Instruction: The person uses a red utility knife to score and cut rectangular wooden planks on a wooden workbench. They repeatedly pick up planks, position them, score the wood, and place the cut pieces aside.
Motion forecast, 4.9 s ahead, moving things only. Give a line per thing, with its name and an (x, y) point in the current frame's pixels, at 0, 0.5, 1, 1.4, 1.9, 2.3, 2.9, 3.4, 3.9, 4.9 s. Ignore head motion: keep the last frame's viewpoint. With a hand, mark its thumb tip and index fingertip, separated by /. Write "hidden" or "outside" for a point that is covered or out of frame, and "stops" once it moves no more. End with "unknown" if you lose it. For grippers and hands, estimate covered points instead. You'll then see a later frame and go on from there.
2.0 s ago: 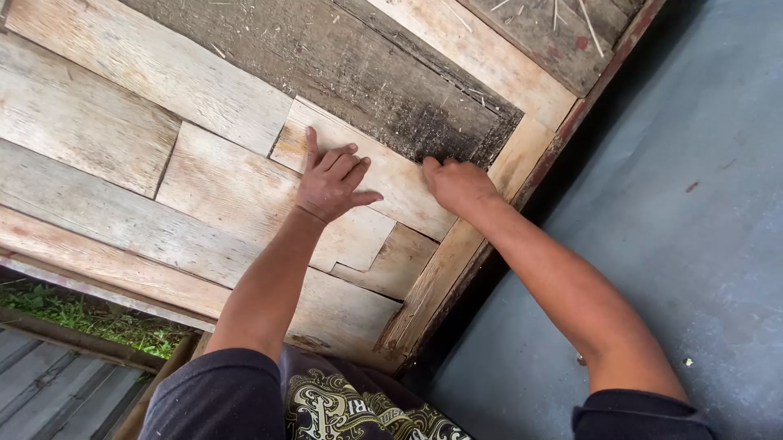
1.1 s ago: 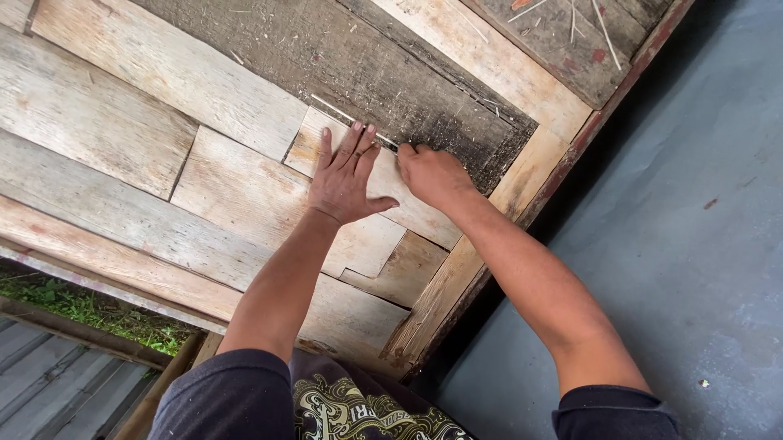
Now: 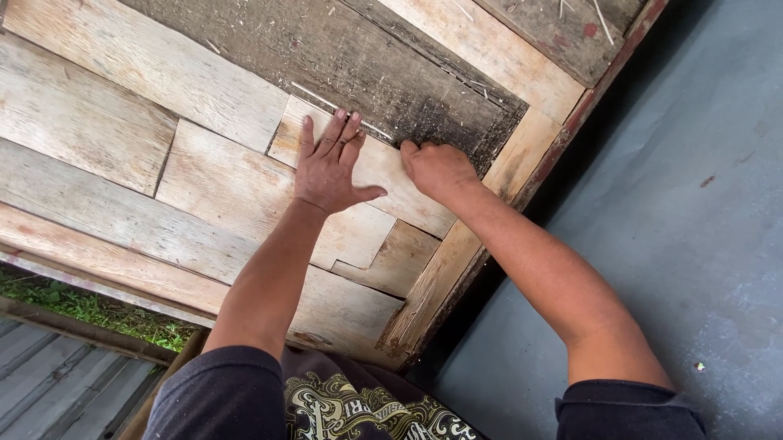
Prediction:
red utility knife: hidden hidden (437, 145) (379, 138) (434, 252) (425, 349) (339, 357) (223, 299) (207, 268) outside
thin wood sliver: (341, 110) (341, 110) (341, 110) (341, 110) (457, 187) (462, 322) (374, 388) hidden hidden hidden
left hand: (386, 189)/(363, 132) (386, 190)/(363, 132) (383, 191)/(361, 129) (379, 190)/(357, 131) (352, 168)/(347, 137) (337, 256)/(342, 238) (169, 272)/(173, 251) (91, 258)/(96, 231) (30, 245)/(26, 217) outside
right hand: (409, 161)/(411, 158) (439, 179)/(442, 175) (422, 162)/(437, 151) (376, 143)/(389, 132) (437, 230)/(439, 232) (429, 337)/(430, 339) (343, 342)/(351, 347) (207, 280)/(226, 269) (192, 250)/(208, 241) outside

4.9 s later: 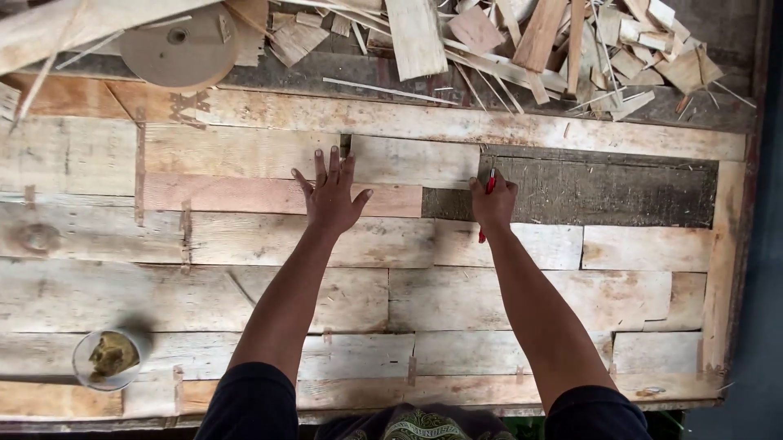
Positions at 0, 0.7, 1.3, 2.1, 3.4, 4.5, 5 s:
red utility knife: (488, 196) (474, 181) (471, 179) (488, 309) (300, 331) (237, 376) (2, 394)
left hand: (369, 191)/(351, 152) (366, 186)/(347, 149) (365, 187)/(345, 149) (398, 313)/(389, 277) (210, 331)/(208, 338) (70, 409)/(88, 411) outside
right hand: (472, 181)/(495, 174) (457, 177)/(476, 164) (454, 179)/(474, 162) (480, 311)/(491, 287) (284, 320)/(293, 304) (215, 364)/(229, 350) outside

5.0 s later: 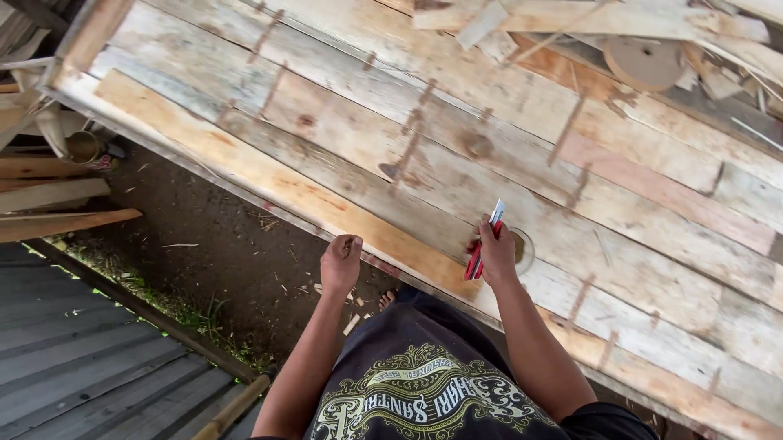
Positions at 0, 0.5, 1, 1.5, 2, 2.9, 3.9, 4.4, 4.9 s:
red utility knife: (486, 241) (407, 162) (330, 91) outside outside (255, 79) outside outside outside
plank with dark knot and narrow strip stacked together: hidden hidden outside outside outside (284, 40) (289, 55) stops
left hand: (359, 239)/(359, 240) (269, 163)/(273, 167) (217, 53)/(226, 66) outside outside (203, 0)/outside outside outside outside
right hand: (481, 219)/(478, 223) (398, 145)/(408, 144) (320, 68)/(335, 73) outside outside (252, 55)/(265, 72) outside outside outside

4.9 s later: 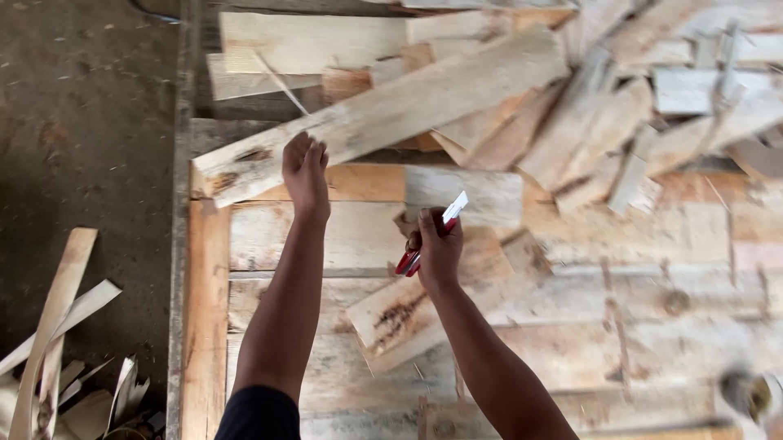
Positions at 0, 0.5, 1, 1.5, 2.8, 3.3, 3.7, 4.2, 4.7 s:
red utility knife: (432, 235) (383, 163) (382, 166) (362, 230) (501, 279) (520, 306) (552, 277) (538, 219) (545, 228)
plank with dark knot and narrow strip stacked together: (431, 299) (431, 299) (431, 299) (431, 299) (437, 289) (443, 305) (461, 292) (455, 290) (455, 294)
short grey-green streaked plank: (465, 198) (465, 198) (465, 198) (465, 198) (401, 274) (412, 298) (426, 282) (423, 281) (421, 288)
long pale plank with dark cracked end: (382, 110) (379, 107) (379, 107) (389, 110) (364, 115) stops
grey-white streaked plank: (569, 122) (569, 122) (569, 122) (569, 122) (569, 122) (569, 122) (569, 122) (574, 118) (572, 138)
tan plank: (608, 132) (608, 132) (608, 132) (608, 132) (608, 132) (608, 132) (608, 132) (622, 130) (614, 152)
left hand: (318, 143)/(307, 135) (286, 71)/(232, 58) (239, 64)/(209, 40) (310, 124)/(301, 110) (365, 326)/(358, 344) (375, 351)/(368, 361) (395, 341)/(390, 349) (401, 344)/(398, 341) (389, 350)/(391, 359)
right hand: (421, 210)/(428, 215) (372, 143)/(376, 136) (371, 147)/(374, 139) (342, 215)/(347, 206) (477, 287)/(498, 274) (503, 290)/(513, 286) (531, 259)/(542, 258) (547, 178)/(542, 196) (544, 201)/(551, 206)

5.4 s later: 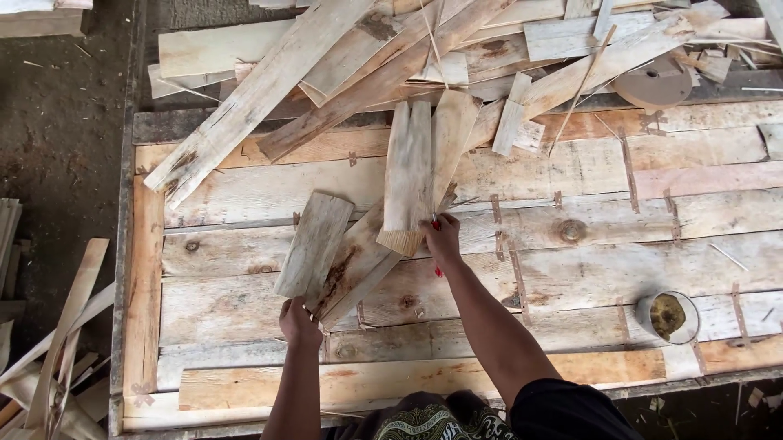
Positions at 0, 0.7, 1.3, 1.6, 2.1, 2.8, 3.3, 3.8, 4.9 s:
red utility knife: (436, 240) (440, 285) (489, 371) (555, 389) (755, 433) outside outside outside outside
plank with dark knot and narrow strip stacked together: (356, 260) (366, 301) (416, 320) (479, 319) (656, 315) (703, 221) (707, 190) (671, 206) (671, 206)
short grey-green streaked plank: (314, 246) (329, 282) (394, 288) (472, 290) (673, 307) (697, 216) (736, 211) outside outside
grey-white streaked plank: (407, 169) (408, 200) (498, 263) (586, 284) outside outside (749, 240) hidden (721, 233)
tan plank: (449, 147) (454, 175) (565, 257) (658, 296) outside outside (772, 210) hidden (738, 207)
left hand: (306, 298)/(301, 302) (325, 339)/(320, 336) (374, 348)/(371, 336) (442, 349)/(442, 333) (634, 366)/(635, 348) (680, 287)/(670, 281) (740, 277)/(731, 287) outside outside
right hand: (416, 221)/(431, 217) (423, 265)/(430, 264) (478, 342)/(490, 355) (551, 360)/(556, 368) (751, 402)/(753, 416) outside outside outside outside

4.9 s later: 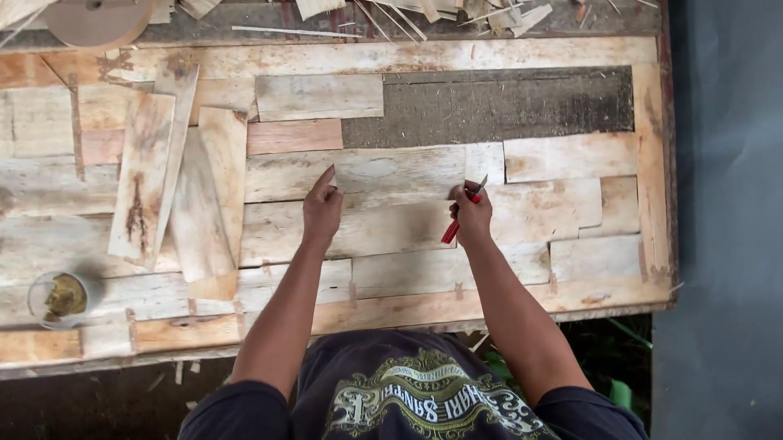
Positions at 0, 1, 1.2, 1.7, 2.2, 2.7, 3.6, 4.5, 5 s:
red utility knife: (464, 210) (504, 115) (503, 113) (496, 101) (503, 111) (503, 107) (466, 193) (273, 251) (259, 252)
short grey-green streaked plank: (399, 176) (438, 92) stops
grey-white streaked plank: (199, 208) (199, 208) (199, 208) (199, 208) (199, 208) (199, 208) (199, 208) (206, 207) (223, 201)
left hand: (340, 192)/(333, 170) (398, 102)/(400, 80) (407, 105)/(399, 76) (408, 105)/(399, 78) (416, 105)/(399, 75) (415, 105)/(399, 76) (358, 206)/(350, 193) (231, 258)/(167, 251) (196, 246)/(202, 248)
right hand: (458, 187)/(461, 183) (485, 104)/(493, 102) (485, 102)/(492, 100) (488, 98)/(493, 84) (486, 97)/(490, 82) (488, 93)/(489, 81) (454, 171)/(451, 165) (244, 236)/(256, 231) (230, 227)/(244, 232)

